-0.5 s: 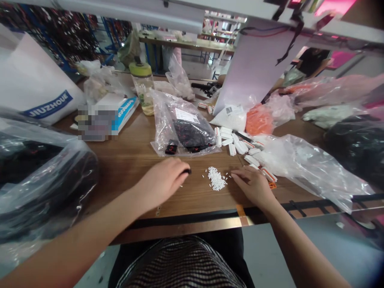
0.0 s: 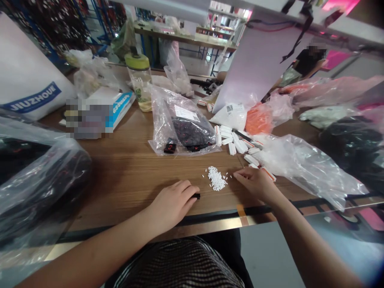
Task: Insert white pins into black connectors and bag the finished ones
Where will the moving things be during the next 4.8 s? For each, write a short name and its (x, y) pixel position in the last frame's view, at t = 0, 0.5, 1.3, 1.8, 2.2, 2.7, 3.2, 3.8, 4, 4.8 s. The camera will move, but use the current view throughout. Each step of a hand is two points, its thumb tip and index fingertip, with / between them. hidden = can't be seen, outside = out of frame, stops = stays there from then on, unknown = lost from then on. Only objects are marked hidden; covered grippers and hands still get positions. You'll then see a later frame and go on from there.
left hand: (194, 199)/(198, 193) (191, 201)/(194, 198) (189, 201)/(189, 199) (189, 200)/(189, 199) (189, 200)/(189, 199) (189, 200)/(189, 199) (187, 199)/(188, 200) (188, 198)/(189, 199) (186, 198)/(189, 200) (199, 207)/(193, 199)
right hand: (235, 174)/(232, 177) (233, 175)/(230, 177) (198, 196)/(194, 199) (212, 185)/(209, 185) (229, 172)/(227, 176) (196, 196)/(194, 200) (195, 202)/(191, 203) (197, 200)/(190, 200) (196, 200)/(191, 201) (176, 143)/(169, 143)

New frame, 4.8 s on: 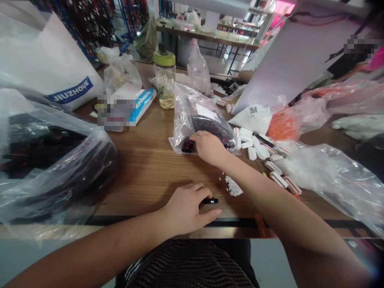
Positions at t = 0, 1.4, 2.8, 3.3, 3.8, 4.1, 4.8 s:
small black connector: hidden (199, 182) (194, 184) (195, 184) (199, 189) (201, 188) (204, 190)
left hand: (217, 211)/(211, 202) (202, 184)/(204, 178) (194, 184)/(201, 183) (190, 186)/(197, 185) (197, 191)/(200, 189) (197, 191)/(201, 189) (203, 193)/(204, 192)
right hand: (196, 142)/(188, 141) (214, 181)/(211, 181) (211, 183)/(206, 188) (209, 187)/(209, 192) (212, 186)/(217, 195) (213, 186)/(216, 195) (211, 188)/(213, 194)

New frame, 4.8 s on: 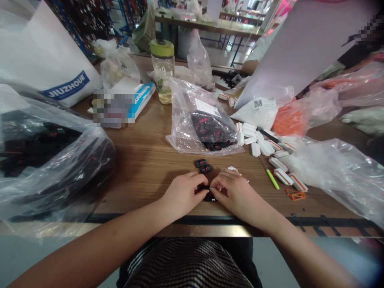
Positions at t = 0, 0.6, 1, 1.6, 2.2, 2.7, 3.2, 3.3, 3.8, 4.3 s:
right hand: (212, 186)/(215, 192) (212, 188)/(208, 191) (233, 174)/(228, 174) (242, 174)/(241, 179) (254, 173)/(250, 176) (250, 174)/(246, 175) (252, 174)/(250, 178) (252, 174)/(252, 179) (212, 185)/(213, 190) (214, 189)/(211, 194)

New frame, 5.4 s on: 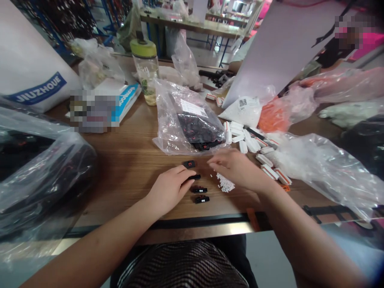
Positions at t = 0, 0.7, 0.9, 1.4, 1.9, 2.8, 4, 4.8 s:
right hand: (213, 164)/(210, 169) (236, 176)/(237, 183) (219, 175)/(219, 180) (201, 177)/(202, 182) (199, 178)/(201, 183) (233, 171)/(233, 176) (202, 179)/(202, 183) (203, 181)/(199, 185)

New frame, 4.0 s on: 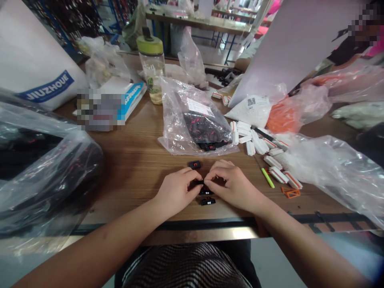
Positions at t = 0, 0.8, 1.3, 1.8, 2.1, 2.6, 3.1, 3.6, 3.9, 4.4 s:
small black connector: (194, 165) (194, 165) (194, 166) (184, 174) (185, 179) (183, 174) (200, 171) stops
left hand: (198, 184)/(199, 184) (199, 185)/(200, 183) (191, 170)/(196, 165) (182, 174)/(187, 174) (181, 176)/(187, 175) (181, 176)/(188, 172) (198, 174)/(199, 171) stops
right hand: (208, 181)/(208, 185) (210, 183)/(205, 186) (249, 174)/(246, 175) (246, 181)/(244, 185) (244, 181)/(243, 184) (245, 182)/(245, 187) (207, 168)/(206, 172) stops

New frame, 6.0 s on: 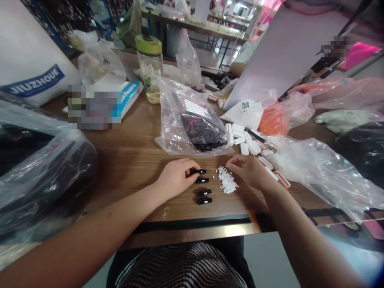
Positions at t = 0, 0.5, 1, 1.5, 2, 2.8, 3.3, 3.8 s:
clear plastic bag of black connectors: (194, 121) (194, 121) (194, 121) (195, 121) (202, 112) (199, 111) stops
handful of black connectors: hidden hidden hidden hidden (200, 121) (196, 139) (181, 155) (181, 155)
left hand: (195, 174)/(197, 171) (193, 175)/(197, 173) (194, 175)/(198, 173) (194, 139)/(190, 129) (201, 119)/(199, 118) (195, 142)/(197, 138) (190, 137)/(193, 137) (192, 136)/(201, 139)
right hand: (225, 165)/(226, 169) (201, 170)/(202, 172) (203, 173)/(199, 175) (228, 147)/(224, 147) (230, 147)/(227, 148) stops

